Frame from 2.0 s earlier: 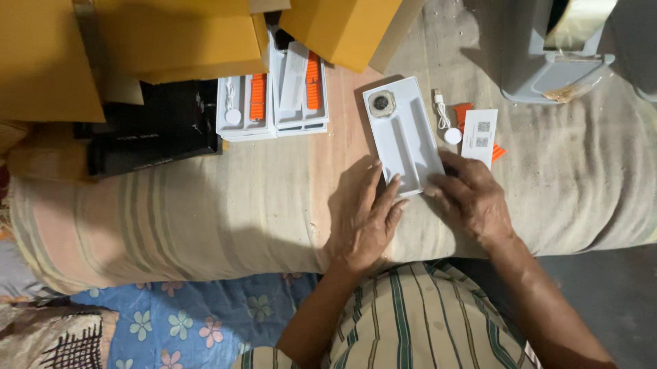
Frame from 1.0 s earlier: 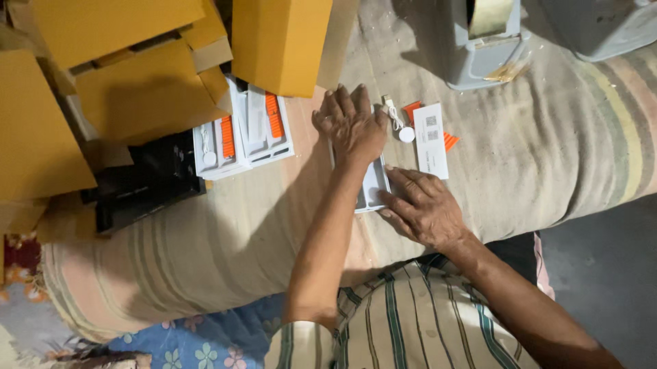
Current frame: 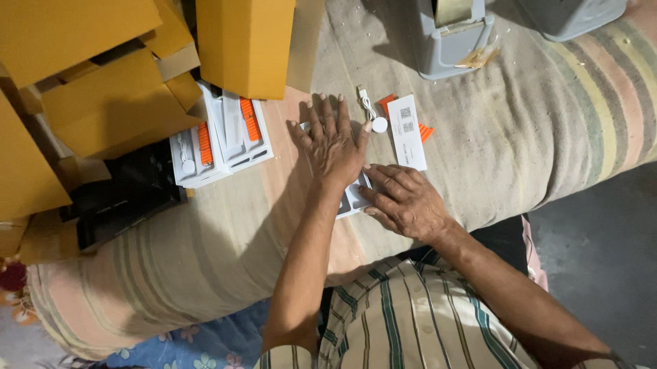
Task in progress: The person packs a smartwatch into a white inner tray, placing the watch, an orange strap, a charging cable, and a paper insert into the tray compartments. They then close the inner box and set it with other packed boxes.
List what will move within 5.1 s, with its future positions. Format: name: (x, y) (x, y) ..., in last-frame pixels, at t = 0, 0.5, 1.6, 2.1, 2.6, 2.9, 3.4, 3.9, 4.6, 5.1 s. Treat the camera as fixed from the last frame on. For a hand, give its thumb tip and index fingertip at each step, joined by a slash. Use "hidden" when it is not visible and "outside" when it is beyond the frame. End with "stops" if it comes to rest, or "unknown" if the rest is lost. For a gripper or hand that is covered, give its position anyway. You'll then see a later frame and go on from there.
white inner tray with smartwatch: (347, 184) (338, 170) (331, 158) stops
piece of clear tape: hidden hidden hidden hidden (461, 23) (457, 52) (478, 51) (477, 50) (451, 175) (382, 212)
left hand: (368, 125)/(339, 95) (351, 110)/(332, 86) outside/(393, 18) outside outside/(415, 3) (429, 22)/(431, 41) (478, 25)/(475, 35) (475, 26)/(465, 37) (450, 164)/(447, 157) (343, 203)/(351, 189)
right hand: (367, 212)/(362, 188) (368, 211)/(364, 191) outside outside (480, 29)/(500, 10) (475, 53)/(499, 37) (480, 61)/(494, 52) (476, 64)/(492, 58) (463, 183)/(460, 163) (412, 209)/(398, 206)

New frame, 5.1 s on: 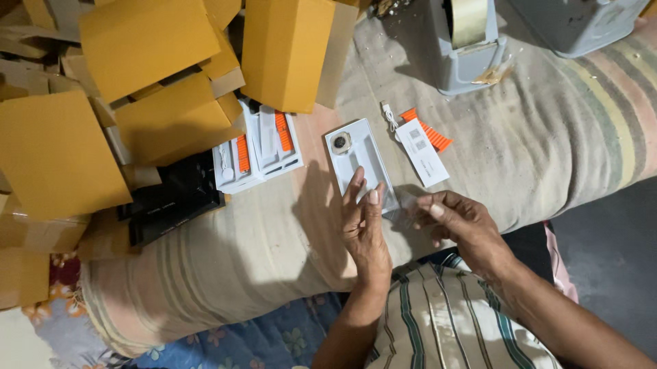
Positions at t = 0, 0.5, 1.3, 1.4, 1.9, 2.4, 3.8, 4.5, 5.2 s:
orange watch strap: (430, 133) (430, 133) (430, 133) (430, 133) (430, 133) (433, 121) (438, 162) (434, 162) (421, 164)
white paper insert with QR codes: (422, 153) (422, 153) (453, 136) (470, 128) (479, 122) stops
piece of clear tape: (407, 209) (452, 190) (554, 92) (561, 92) (548, 105) stops
left hand: (372, 197)/(379, 186) (389, 195)/(372, 174) (481, 141)/(442, 114) (492, 130)/(453, 102) (404, 123)/(410, 114) (454, 125)/(427, 138) (409, 152)/(405, 158) (435, 157)/(423, 155) (421, 161)/(413, 162)
right hand: (435, 206)/(421, 204) (480, 193)/(477, 192) (581, 100)/(576, 107) (588, 92)/(584, 99) (573, 101)/(571, 105) (568, 101)/(568, 105) stops

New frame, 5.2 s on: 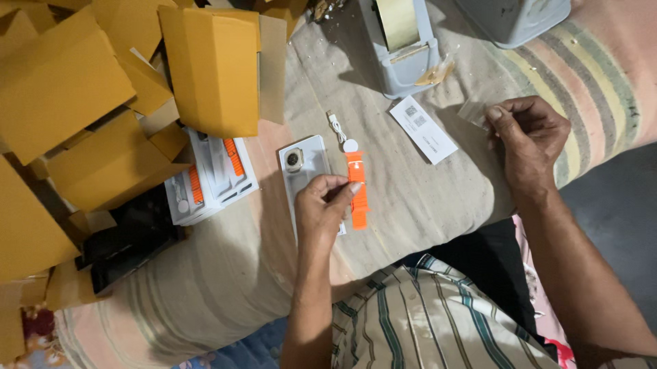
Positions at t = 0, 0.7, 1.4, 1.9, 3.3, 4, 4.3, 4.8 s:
white inner tray with smartwatch: (308, 179) (308, 179) (298, 193) (297, 193) (296, 193) (300, 190) stops
orange watch strap: (357, 190) (384, 208) stops
piece of clear tape: (473, 114) (358, 179) (309, 191) (312, 191) hidden hidden hidden hidden
left hand: (359, 185)/(353, 185) (303, 208)/(300, 204) (300, 229)/(276, 214) (301, 230)/(276, 212) (301, 210)/(302, 209) (312, 213)/(318, 210) (315, 206)/(318, 205) (316, 215)/(320, 213)
right hand: (496, 110)/(498, 115) (378, 176)/(380, 177) (315, 186)/(324, 180) (318, 185)/(325, 177) (315, 189)/(320, 177) (320, 176)/(330, 170) stops

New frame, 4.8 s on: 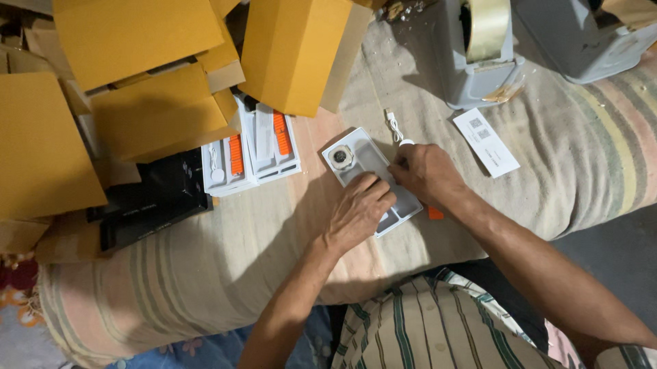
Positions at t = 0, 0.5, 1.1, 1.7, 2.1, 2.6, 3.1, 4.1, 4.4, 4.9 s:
left hand: (381, 205)/(386, 204) (377, 198)/(381, 198) (367, 191)/(360, 179) (375, 171)/(369, 174) (379, 178)/(372, 184) (385, 193)/(377, 205) (382, 191)/(373, 204) (374, 209)/(375, 198) (370, 202)/(377, 193) (370, 181)/(369, 170)
right hand: (391, 169)/(400, 165) (391, 175)/(399, 167) (393, 174)/(397, 170) (394, 168)/(396, 160) (396, 171)/(399, 160) (396, 174)/(399, 163) (396, 177)/(400, 164) (390, 167)/(381, 139) (389, 165)/(384, 138) (384, 171)/(375, 124)

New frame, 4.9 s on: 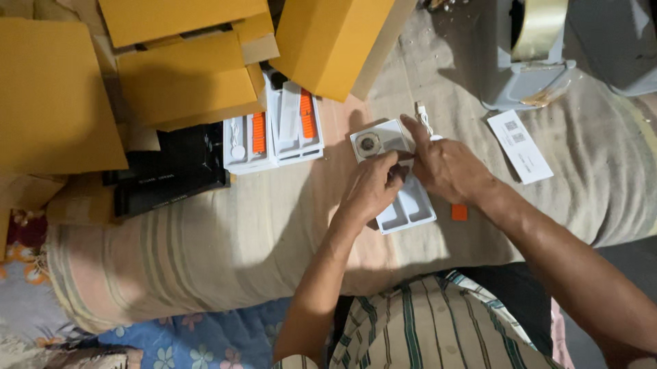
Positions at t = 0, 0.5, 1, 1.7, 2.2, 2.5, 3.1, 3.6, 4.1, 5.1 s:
white inner tray with smartwatch: (393, 176) (393, 180) (411, 170) (411, 165) (409, 166) (413, 168) (421, 167) (419, 168) (419, 172) (416, 174)
orange watch strap: (459, 211) (459, 211) (459, 211) (459, 211) (459, 211) (459, 211) (467, 177) (471, 179) (473, 178) (449, 192)
left hand: (399, 173)/(399, 162) (392, 173)/(398, 164) (402, 167)/(405, 160) (417, 169)/(410, 128) (437, 189)/(411, 140) (442, 160)/(412, 129) (430, 170)/(413, 137) (424, 170)/(411, 137) (414, 176)/(418, 145) (412, 175)/(415, 138)
right hand: (417, 164)/(414, 115) (417, 167)/(416, 114) (451, 167)/(450, 138) (430, 154)/(432, 148) (427, 147)/(442, 155) (436, 138)/(445, 140) (470, 175)/(485, 167) (478, 169)/(489, 162) (484, 178)/(490, 174) (455, 190)/(463, 182)

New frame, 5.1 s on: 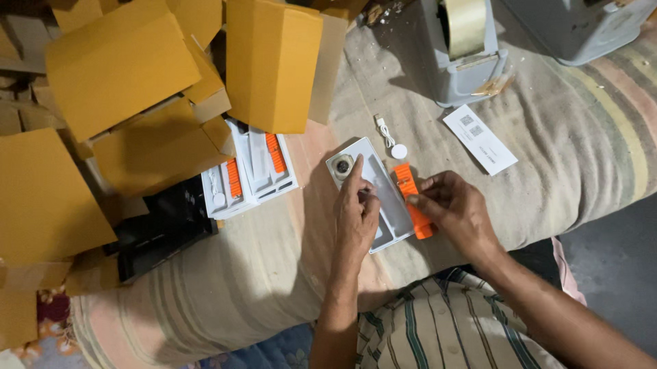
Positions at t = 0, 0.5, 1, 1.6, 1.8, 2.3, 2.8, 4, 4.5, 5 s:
white inner tray with smartwatch: (374, 191) (372, 191) (367, 193) (364, 194) (359, 195) (355, 196) (364, 196) (360, 197) (365, 199) (367, 196)
orange watch strap: (413, 201) (400, 201) (397, 199) (378, 188) (372, 187) (369, 195) (377, 201) (376, 200) (380, 203) (382, 202)
left hand: (371, 193)/(365, 157) (373, 184)/(357, 162) (366, 194)/(351, 174) (361, 198)/(341, 178) (361, 195)/(339, 176) (361, 196)/(341, 176) (362, 197)/(344, 176) (365, 194)/(348, 175) (357, 199)/(346, 174) (371, 219)/(360, 203)
right hand: (414, 200)/(421, 190) (406, 212)/(413, 200) (402, 207)/(414, 198) (386, 197)/(392, 191) (380, 199)/(383, 195) (375, 206)/(375, 196) (389, 190)/(370, 167) (392, 220)/(381, 194) (401, 211)/(383, 197) (405, 211)/(386, 196)

